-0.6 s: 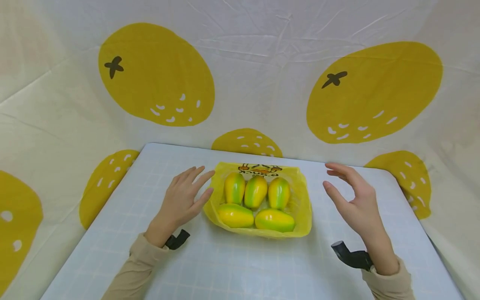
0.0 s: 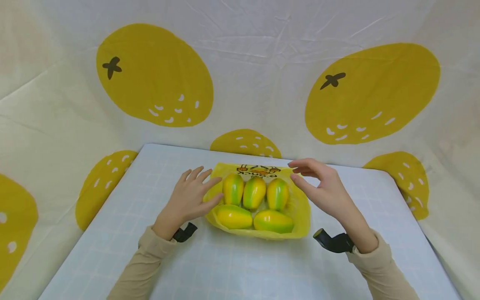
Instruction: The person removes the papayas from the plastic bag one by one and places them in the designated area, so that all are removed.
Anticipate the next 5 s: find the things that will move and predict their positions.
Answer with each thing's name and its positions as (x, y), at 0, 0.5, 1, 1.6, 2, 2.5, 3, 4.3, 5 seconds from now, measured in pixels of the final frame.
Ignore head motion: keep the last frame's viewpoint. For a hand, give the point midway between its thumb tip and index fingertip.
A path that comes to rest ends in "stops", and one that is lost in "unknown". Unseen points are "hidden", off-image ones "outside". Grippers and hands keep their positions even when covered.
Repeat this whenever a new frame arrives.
right hand: (290, 172) (261, 180) (264, 189) (267, 190) (269, 190) (272, 195) (270, 195) (272, 188) (277, 186)

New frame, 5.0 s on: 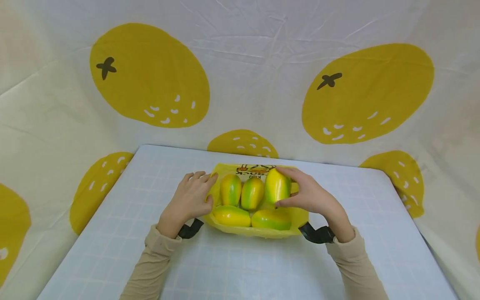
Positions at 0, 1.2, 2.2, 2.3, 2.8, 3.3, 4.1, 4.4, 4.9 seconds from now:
yellow-green papaya: (277, 187) (313, 175) (334, 167) (333, 169) (328, 178) (326, 185) stops
right hand: (275, 186) (323, 180) (340, 171) (339, 171) (332, 180) (327, 185) stops

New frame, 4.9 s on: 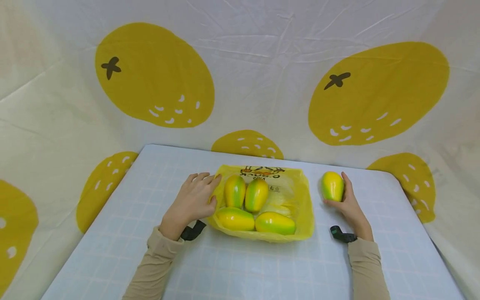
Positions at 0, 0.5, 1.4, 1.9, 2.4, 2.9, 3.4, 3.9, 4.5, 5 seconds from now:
right hand: (337, 187) (335, 187) (337, 185) (344, 179) (344, 173) (341, 169) (317, 170) (291, 177) (265, 196) (262, 216)

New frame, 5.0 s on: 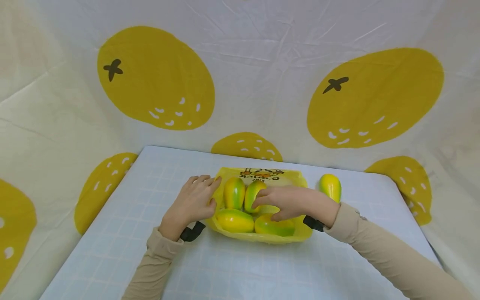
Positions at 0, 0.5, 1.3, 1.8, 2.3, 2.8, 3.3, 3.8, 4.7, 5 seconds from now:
yellow-green papaya: (274, 225) (274, 225) (273, 226) (273, 223) (273, 217) (275, 209) (279, 203) (286, 200) (319, 186) (333, 183)
right hand: (262, 217) (271, 232) (273, 230) (273, 224) (274, 215) (276, 208) (282, 202) (291, 199) (325, 188) (339, 185)

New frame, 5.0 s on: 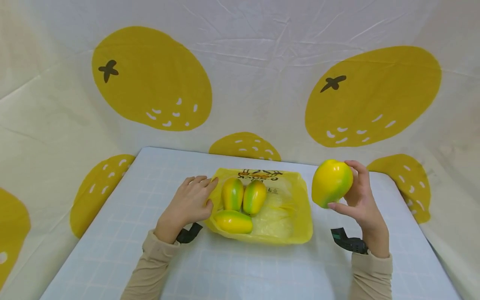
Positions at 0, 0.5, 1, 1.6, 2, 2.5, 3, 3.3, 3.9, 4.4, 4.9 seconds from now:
yellow-green papaya: (331, 182) (352, 176) (363, 177) (358, 187) (353, 189) stops
right hand: (338, 184) (357, 177) (370, 178) (366, 187) (362, 189) (357, 191) (358, 190) (361, 188) (366, 179) (362, 172) (348, 171)

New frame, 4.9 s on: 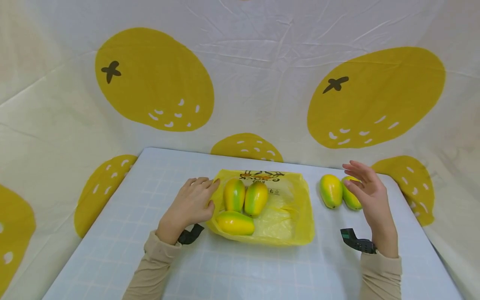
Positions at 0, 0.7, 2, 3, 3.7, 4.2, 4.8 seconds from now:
yellow-green papaya: (256, 199) (256, 199) (256, 199) (257, 200) (260, 203) (264, 207) (269, 206)
right hand: (350, 172) (333, 175) (255, 191) (250, 202) (256, 204) (261, 209) (266, 209)

